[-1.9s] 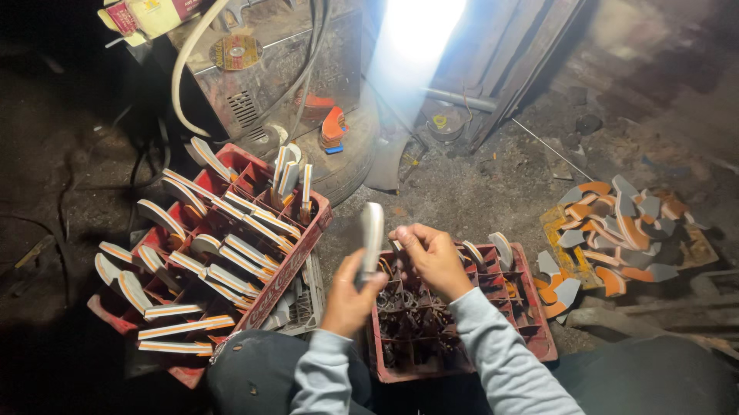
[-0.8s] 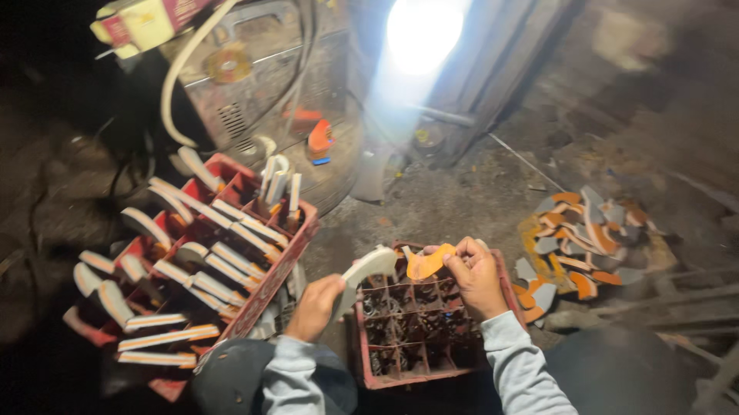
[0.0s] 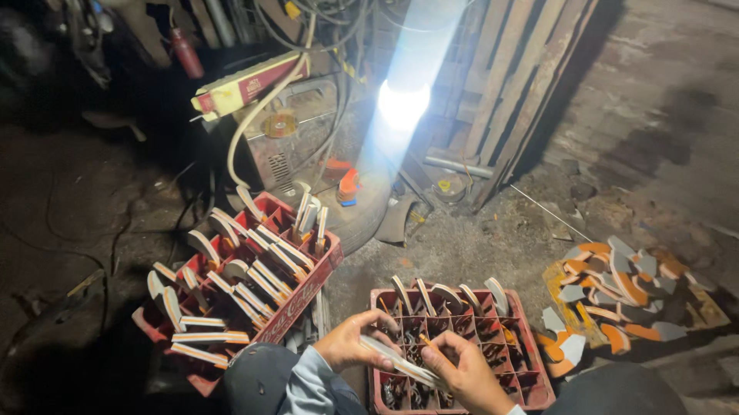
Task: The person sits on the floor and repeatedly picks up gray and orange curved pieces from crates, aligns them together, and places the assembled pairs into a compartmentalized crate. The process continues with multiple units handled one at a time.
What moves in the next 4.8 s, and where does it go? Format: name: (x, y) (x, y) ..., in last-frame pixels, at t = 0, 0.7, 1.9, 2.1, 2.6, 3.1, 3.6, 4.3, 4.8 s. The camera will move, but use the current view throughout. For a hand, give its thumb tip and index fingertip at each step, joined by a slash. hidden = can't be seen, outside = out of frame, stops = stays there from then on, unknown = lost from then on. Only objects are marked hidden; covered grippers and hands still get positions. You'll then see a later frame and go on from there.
gray curved handle piece: (398, 361) (413, 321) (414, 316) (413, 317) (410, 317) (408, 320) (402, 319) (409, 321) (410, 323)
black and orange curved piece: (433, 349) (439, 339) (436, 343) (436, 343) (429, 346) (419, 346) (415, 348) (423, 346) (426, 349)
left hand: (387, 362)/(392, 330) (397, 307)/(413, 301) (400, 310)/(411, 294) (401, 311)/(411, 295) (411, 329)/(409, 296) (391, 316)/(406, 299) (386, 315)/(401, 294) (400, 322)/(405, 296) (401, 326)/(406, 302)
right hand: (426, 353)/(427, 356) (432, 339)/(442, 333) (423, 345)/(432, 334) (424, 345)/(433, 334) (421, 349)/(429, 336) (434, 382)/(442, 353) (437, 379)/(443, 359) (426, 367)/(432, 348) (428, 372)/(436, 353)

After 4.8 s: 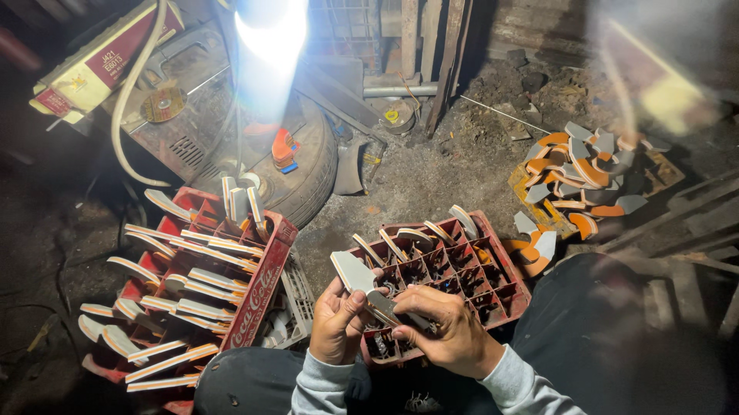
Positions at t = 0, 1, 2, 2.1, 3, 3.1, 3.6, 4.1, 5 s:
gray curved handle piece: (365, 288) (366, 308) (369, 293) (368, 295) (327, 297) (300, 297) (313, 298) (365, 314) (379, 332)
black and orange curved piece: (388, 309) (381, 332) (389, 309) (389, 306) hidden hidden hidden hidden hidden
black and orange curved piece: hidden hidden hidden hidden hidden hidden (372, 241) (404, 277) (396, 310)
left hand: (358, 293)/(360, 263) (336, 305)/(361, 278) (357, 298)/(369, 281) (361, 299)/(369, 284) (324, 299)/(334, 301) (289, 293)/(310, 290) (286, 290)/(319, 283) (360, 307)/(379, 303) (395, 322)/(403, 318)
right hand: (392, 335)/(395, 313) (404, 375)/(406, 330) (398, 339)/(405, 317) (398, 325)/(401, 313) (371, 265)/(374, 262) (362, 267)/(367, 265) (368, 249)/(375, 239) (402, 289)/(393, 268) (408, 327)/(380, 301)

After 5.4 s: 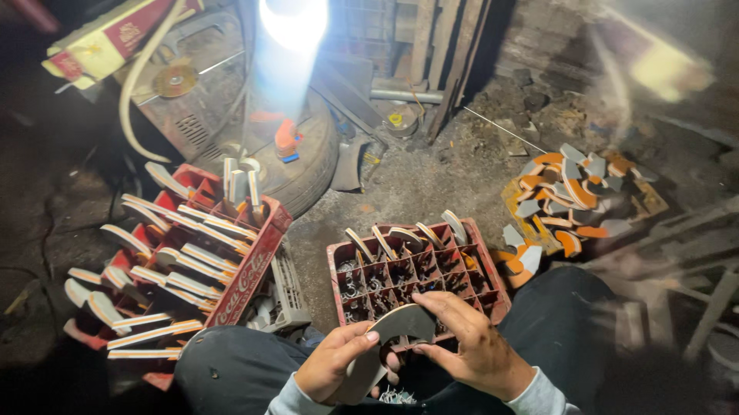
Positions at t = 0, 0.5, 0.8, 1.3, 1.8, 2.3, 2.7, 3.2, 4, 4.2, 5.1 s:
gray curved handle piece: (376, 344) (383, 349) (380, 347) (382, 344) (382, 341) (383, 343) (398, 332) (393, 358) (414, 345) (405, 364) (551, 261)
black and orange curved piece: hidden hidden hidden hidden hidden hidden (403, 318) (413, 341) (419, 336) hidden hidden
black and orange curved piece: (403, 324) (409, 330) (406, 327) (409, 324) (408, 320) (408, 320) (415, 334) (420, 356) (422, 353) hidden hidden
left hand: (373, 335)/(394, 334) (383, 341)/(404, 342) (378, 337)/(400, 341) (377, 339)/(397, 339) (378, 336)/(397, 336) (381, 335)/(402, 339) (392, 350)/(401, 342) (398, 389)/(392, 328) (397, 368)/(402, 341) (397, 369)/(398, 349) (361, 263)/(350, 263)
right hand: (418, 352)/(415, 294) (423, 354)/(416, 302) (423, 356)/(422, 301) (427, 349)/(426, 302) (426, 345)/(425, 298) (429, 342)/(427, 297) (423, 364)/(421, 299) (430, 356)/(423, 336) (426, 357)/(425, 338) (419, 369)/(420, 351) (555, 272)/(561, 275)

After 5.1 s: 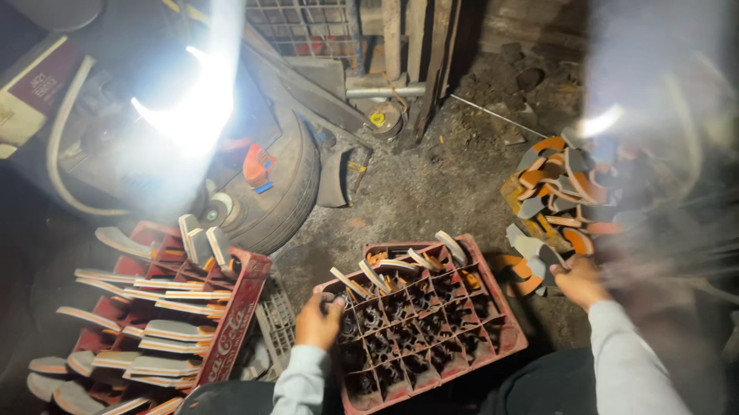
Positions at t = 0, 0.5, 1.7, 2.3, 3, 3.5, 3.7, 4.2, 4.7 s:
gray curved handle piece: (552, 261) (535, 276) stops
gray curved handle piece: (349, 282) (346, 268) (281, 290) (314, 305) outside (336, 393) (337, 379) (320, 394) (315, 396)
orange curved piece: hidden hidden hidden (412, 267) outside (377, 393) (379, 390) (347, 402) (341, 406)
left hand: (343, 297)/(332, 296) (356, 273)/(348, 260) (299, 313)/(300, 301) (323, 318)/(328, 310) outside/(346, 397) (334, 374)/(331, 362) (351, 377)/(351, 367) (313, 372)/(330, 358) (305, 375)/(318, 352)
right hand: (558, 272)/(564, 273) (434, 269)/(439, 247) (358, 285)/(361, 276) (427, 253)/(422, 249) outside (372, 414)/(375, 392) outside/(370, 390) outside/(364, 414) outside

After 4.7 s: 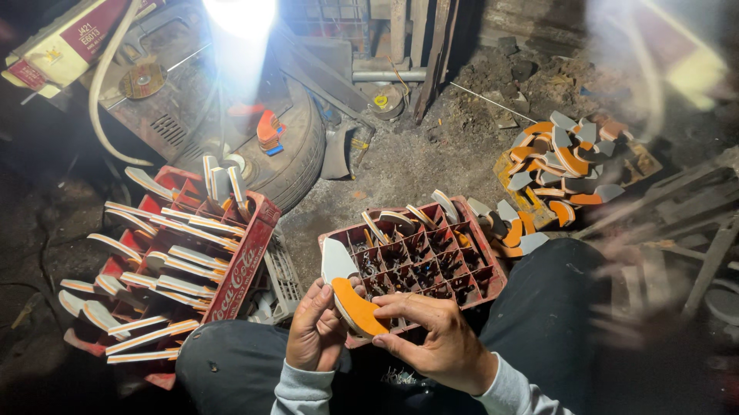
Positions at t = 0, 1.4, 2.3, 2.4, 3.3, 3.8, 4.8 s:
gray curved handle piece: (342, 280) (355, 285) (335, 289) (320, 280) (320, 268) (355, 295) (346, 326)
orange curved piece: (358, 309) (381, 317) hidden hidden hidden hidden hidden
orange curved piece: hidden hidden hidden hidden (382, 223) (408, 259) (361, 307)
left hand: (325, 290)/(336, 275) (347, 298)/(349, 284) (333, 294)/(334, 290) (314, 282)/(321, 280) (313, 275)/(325, 258) (343, 287)/(359, 282) (341, 280)/(375, 302)
right hand: (378, 342)/(377, 314) (374, 343)/(369, 313) (371, 252)/(375, 248) (377, 241)/(382, 241) (394, 214)/(398, 212) (397, 272)/(395, 258) (380, 315)/(359, 288)

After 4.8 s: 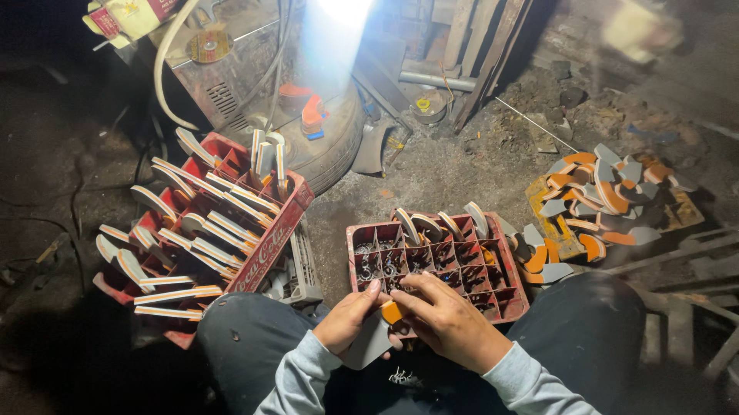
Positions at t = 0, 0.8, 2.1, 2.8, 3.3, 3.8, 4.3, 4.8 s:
gray curved handle piece: (374, 326) (400, 353) (404, 366) (407, 389) (409, 392) (411, 376) (415, 370) (409, 362)
orange curved piece: hidden (401, 345) (404, 358) (411, 380) (411, 383) (423, 364) (423, 368) (405, 354)
orange curved piece: (394, 310) (418, 360) (425, 374) (410, 398) (410, 403) (401, 374) (401, 367) (413, 370)
left hand: (373, 280)/(403, 308) (400, 371)/(409, 341) (397, 391)/(402, 369) (360, 398)/(391, 370) (366, 400)/(393, 364) (379, 385)/(409, 372) (381, 390)/(409, 377) (387, 377)/(394, 355)
right hand: (411, 322)/(396, 292) (431, 380)/(423, 318) (430, 395)/(420, 339) (455, 392)/(430, 381) (460, 390)/(431, 384) (446, 406)/(426, 330) (437, 396)/(427, 330) (432, 383)/(429, 336)

